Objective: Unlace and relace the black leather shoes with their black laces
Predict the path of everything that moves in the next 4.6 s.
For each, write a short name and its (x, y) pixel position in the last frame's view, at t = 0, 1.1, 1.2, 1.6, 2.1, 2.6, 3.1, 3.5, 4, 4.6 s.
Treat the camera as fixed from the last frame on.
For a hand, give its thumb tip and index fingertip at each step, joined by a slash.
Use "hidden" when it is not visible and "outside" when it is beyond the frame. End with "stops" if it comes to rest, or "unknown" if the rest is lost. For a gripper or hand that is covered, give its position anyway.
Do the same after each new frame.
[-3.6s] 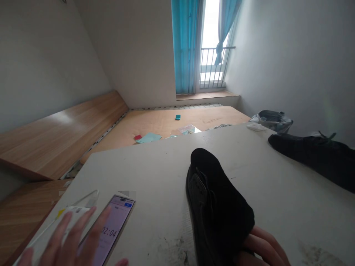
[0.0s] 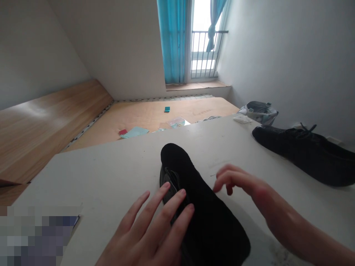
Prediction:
black leather shoe: (186, 222) (175, 224) (173, 224) (181, 221) (187, 222) (190, 213) (187, 218) (190, 213) (181, 215) (185, 214)
black insole: (208, 207) (208, 207) (208, 207) (208, 207) (208, 207) (208, 207) (226, 201) (214, 185) (235, 207) (239, 196)
black shoelace: (172, 177) (165, 181) (171, 154) (223, 151) (223, 174) (226, 166) (219, 161) stops
left hand: (171, 233)/(191, 211) (139, 214)/(155, 211) (142, 214)/(157, 215) (149, 217)/(167, 210) (161, 232)/(169, 221) (178, 234)/(190, 214) (168, 220)/(175, 187) (168, 215)/(172, 186) (155, 207)/(169, 181) (158, 204)/(171, 183)
right hand: (237, 195)/(216, 196) (163, 169)/(159, 187) (176, 139)/(176, 163) (206, 142)/(214, 148) (200, 169)/(200, 156) (210, 153)/(212, 150) (201, 175)/(207, 163) (197, 161)/(193, 153) (203, 172)/(195, 167) (209, 131)/(218, 135)

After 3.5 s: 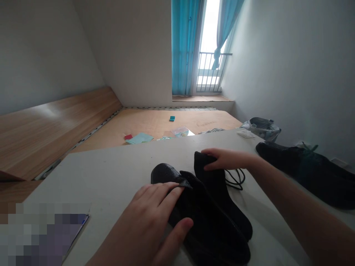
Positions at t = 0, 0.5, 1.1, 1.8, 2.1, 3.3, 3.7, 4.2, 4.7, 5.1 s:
black leather shoe: (202, 216) (194, 217) (198, 216) (182, 212) (176, 210) (196, 224) (195, 233) (195, 226) (195, 226) (192, 226)
black insole: (222, 194) (246, 206) (250, 194) (197, 211) (196, 215) (220, 209) (207, 203) (221, 199) (212, 192) (237, 221)
left hand: (182, 216)/(184, 190) (171, 207)/(182, 185) (173, 205)/(184, 188) (171, 225)/(186, 216) (172, 223)/(183, 196) (166, 207)/(177, 182) (168, 211)/(180, 183) (165, 211)/(178, 183) (163, 213)/(179, 183) (165, 214)/(175, 181)
right hand: (205, 170)/(200, 163) (217, 178)/(207, 174) (222, 143)/(229, 148) (205, 216)/(192, 187) (197, 238)/(185, 192) (204, 231)/(214, 206) (210, 233)/(217, 207) (207, 221)/(208, 200) (201, 203)/(217, 194) (258, 255)/(246, 232)

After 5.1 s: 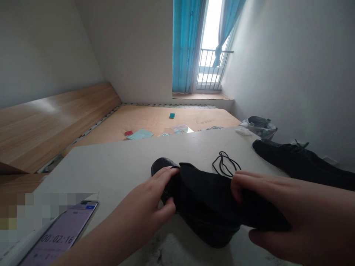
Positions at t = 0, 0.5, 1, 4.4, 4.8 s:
black leather shoe: (194, 207) (194, 207) (187, 211) (189, 204) (189, 204)
black insole: (233, 199) (255, 232) hidden hidden hidden
left hand: (170, 196)/(178, 171) (170, 197)/(179, 172) (170, 200)/(180, 172) (168, 203)/(189, 177) (167, 204)/(189, 179)
right hand: (248, 224)/(239, 208) (227, 211)/(231, 219) unknown

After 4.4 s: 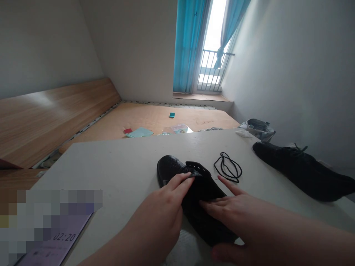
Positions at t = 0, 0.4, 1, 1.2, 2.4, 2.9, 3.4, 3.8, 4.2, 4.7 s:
black leather shoe: (195, 203) (195, 203) (196, 204) (195, 204) (194, 215) (193, 214) (193, 215) (193, 212) (197, 215) (197, 218)
right hand: (213, 260)/(198, 220) (222, 256)/(211, 228) (224, 240)/(227, 233) (222, 245)/(225, 229) (208, 203)/(199, 198) (201, 204)/(196, 207) (196, 214)/(190, 209) (193, 215)/(188, 206) (226, 162)/(220, 158) (217, 173)/(222, 176)

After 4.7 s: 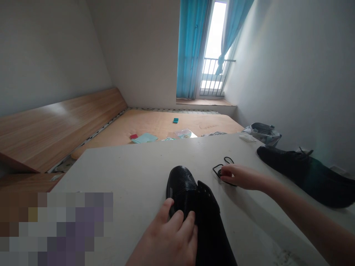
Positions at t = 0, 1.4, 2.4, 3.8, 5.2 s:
black leather shoe: (202, 218) (200, 219) (200, 219) (200, 219) (201, 225)
black shoelace: (225, 170) (184, 135) (194, 166) (202, 176) (213, 190)
left hand: (193, 230)/(196, 226) (130, 143)/(132, 146) (189, 184)/(190, 181) (191, 180)/(184, 207) (194, 190)/(199, 192)

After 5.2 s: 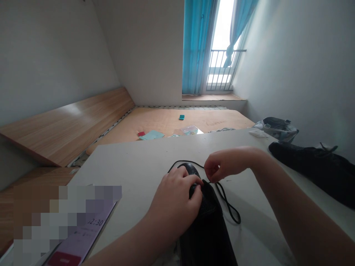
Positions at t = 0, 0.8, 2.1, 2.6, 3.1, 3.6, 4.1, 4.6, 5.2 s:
black leather shoe: (204, 220) (205, 220) (199, 217) (199, 217) (197, 218) (198, 218) (200, 218) (198, 219) (197, 220)
black shoelace: (217, 186) (218, 189) (159, 193) (188, 174) (177, 176) (175, 178) (176, 182) (181, 173) (177, 178)
left hand: (198, 185)/(203, 187) (200, 185)/(203, 188) (151, 138)/(157, 141) (174, 164)/(184, 165) (167, 170)/(165, 180) (165, 185)/(164, 199) (170, 188)/(169, 199) (176, 182)/(177, 187) (181, 160)/(183, 162)
right hand: (214, 183)/(215, 183) (211, 186)/(212, 185) (195, 153)/(203, 168) (180, 171)/(184, 177) (179, 178)/(182, 185) (178, 188)/(183, 190) (185, 190)/(181, 190) (184, 172)/(186, 174) (180, 152)/(187, 154)

